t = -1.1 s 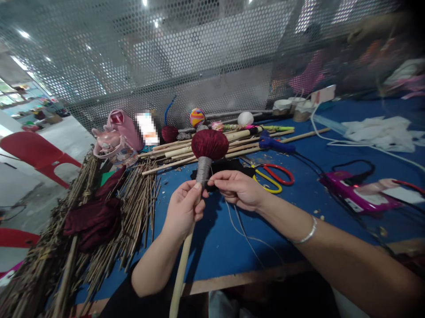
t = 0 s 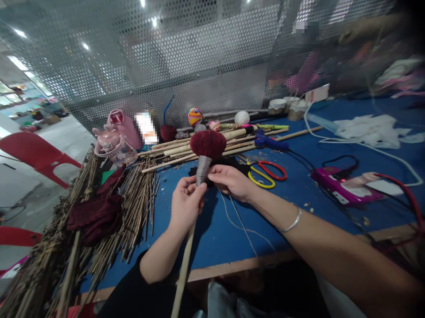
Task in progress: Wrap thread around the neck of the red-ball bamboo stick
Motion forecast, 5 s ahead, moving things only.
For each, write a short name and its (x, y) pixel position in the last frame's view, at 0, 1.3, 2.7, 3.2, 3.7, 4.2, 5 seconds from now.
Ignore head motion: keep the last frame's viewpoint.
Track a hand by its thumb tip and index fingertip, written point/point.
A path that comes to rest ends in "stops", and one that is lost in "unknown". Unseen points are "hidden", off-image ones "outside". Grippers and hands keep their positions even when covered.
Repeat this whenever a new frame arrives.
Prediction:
bamboo stick with dark red ball head: (193, 224) (192, 224) (203, 222) (204, 220) (195, 227) (193, 219) (193, 218)
left hand: (207, 183)/(199, 181) (206, 183)/(198, 180) (209, 177)/(205, 175) unknown
right hand: (208, 176)/(208, 178) (209, 180)/(206, 181) (209, 174)/(216, 178) (203, 180)/(208, 181) (202, 182)/(206, 184) (209, 181)/(213, 184) (209, 181)/(208, 183)

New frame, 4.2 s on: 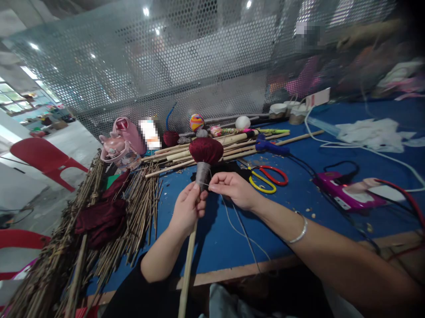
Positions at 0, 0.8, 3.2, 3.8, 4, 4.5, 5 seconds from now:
bamboo stick with dark red ball head: (195, 224) (194, 224) (193, 231) (197, 228) (205, 226) (205, 227) (198, 228)
right hand: (209, 187)/(213, 190) (209, 187)/(209, 189) (211, 189)/(215, 190) (214, 186)/(225, 187) (217, 185)/(229, 186) (215, 189)/(220, 189) (213, 185)/(209, 182)

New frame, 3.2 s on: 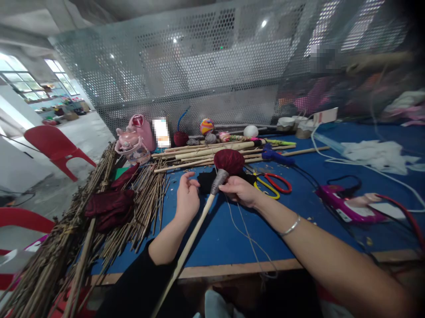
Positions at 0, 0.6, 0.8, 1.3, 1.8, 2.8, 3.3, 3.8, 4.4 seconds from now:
bamboo stick with dark red ball head: (199, 225) (202, 223) (210, 222) (210, 223) (205, 221) (182, 219) (180, 218) stops
thin grey thread: (244, 224) (245, 221) (246, 219) (247, 223) (246, 220) (246, 220) (245, 220) (232, 210) (254, 190)
right hand: (219, 187)/(222, 189) (222, 185)/(232, 188) (225, 185)/(236, 187) (223, 188)/(227, 188) (223, 183)/(217, 181) unknown

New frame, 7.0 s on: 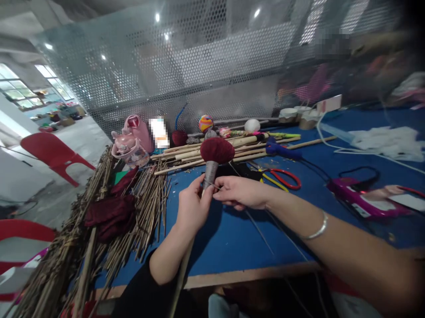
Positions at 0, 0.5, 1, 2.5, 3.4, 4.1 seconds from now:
bamboo stick with dark red ball head: (195, 230) (197, 224) (204, 219) (215, 223) (213, 224) (207, 224)
thin grey thread: (255, 224) (255, 221) (259, 222) (261, 225) (264, 227) (260, 223)
left hand: (212, 188)/(211, 176) (212, 183)/(207, 178) (215, 183)/(210, 181) (223, 188)/(229, 196) (228, 192)/(225, 190) (219, 186)/(212, 181)
right hand: (209, 193)/(214, 192) (223, 178)/(226, 186) (223, 180)/(223, 184) (227, 183)/(227, 185) (224, 184)/(225, 190) (225, 185)/(223, 188)

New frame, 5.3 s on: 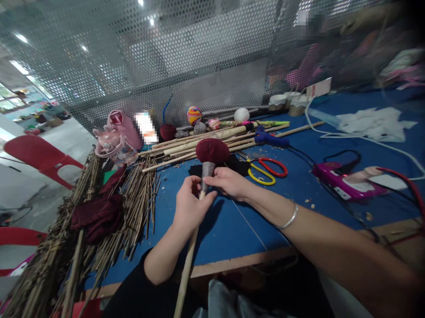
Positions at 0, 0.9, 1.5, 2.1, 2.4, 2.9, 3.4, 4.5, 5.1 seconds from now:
bamboo stick with dark red ball head: (197, 226) (191, 219) (195, 224) (188, 216) (199, 216) (194, 216) (192, 216) (192, 218) (192, 226)
thin grey thread: (246, 221) (245, 219) (246, 218) (241, 214) (240, 214) (240, 212) (238, 214) (240, 219) (241, 221)
left hand: (214, 190)/(203, 182) (201, 177)/(204, 182) (210, 185)/(205, 179) (198, 178)/(197, 181) (203, 182)/(212, 184) (199, 177)/(202, 184) (194, 175)/(200, 182) (195, 178)/(208, 175) (202, 186)/(207, 171)
right hand: (202, 179)/(206, 183) (208, 175)/(213, 177) (206, 177)/(209, 180) (207, 173)/(207, 175) (208, 176)/(207, 179) (206, 178)/(208, 180) (204, 179)/(207, 183) (205, 180)/(200, 177) (203, 184)/(204, 186)

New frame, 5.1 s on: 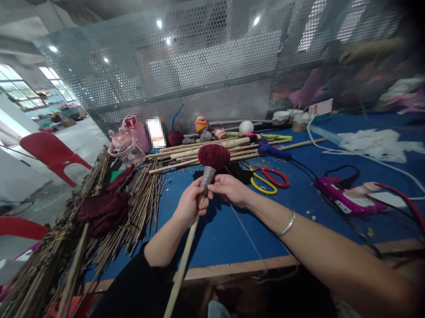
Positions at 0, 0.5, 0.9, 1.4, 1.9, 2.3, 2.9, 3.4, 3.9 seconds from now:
left hand: (206, 188)/(212, 175) (208, 187)/(212, 176) (210, 180)/(212, 180) (206, 184)/(209, 183) (203, 177)/(208, 181) (201, 176)/(209, 172) (215, 191)/(208, 188) (214, 184)/(215, 189) (207, 179)/(206, 179)
right hand: (207, 187)/(207, 189) (207, 188)/(207, 188) (216, 180)/(214, 183) (211, 185)/(209, 188) (211, 183)/(210, 187) (210, 183)/(206, 177) (210, 179)/(214, 182) stops

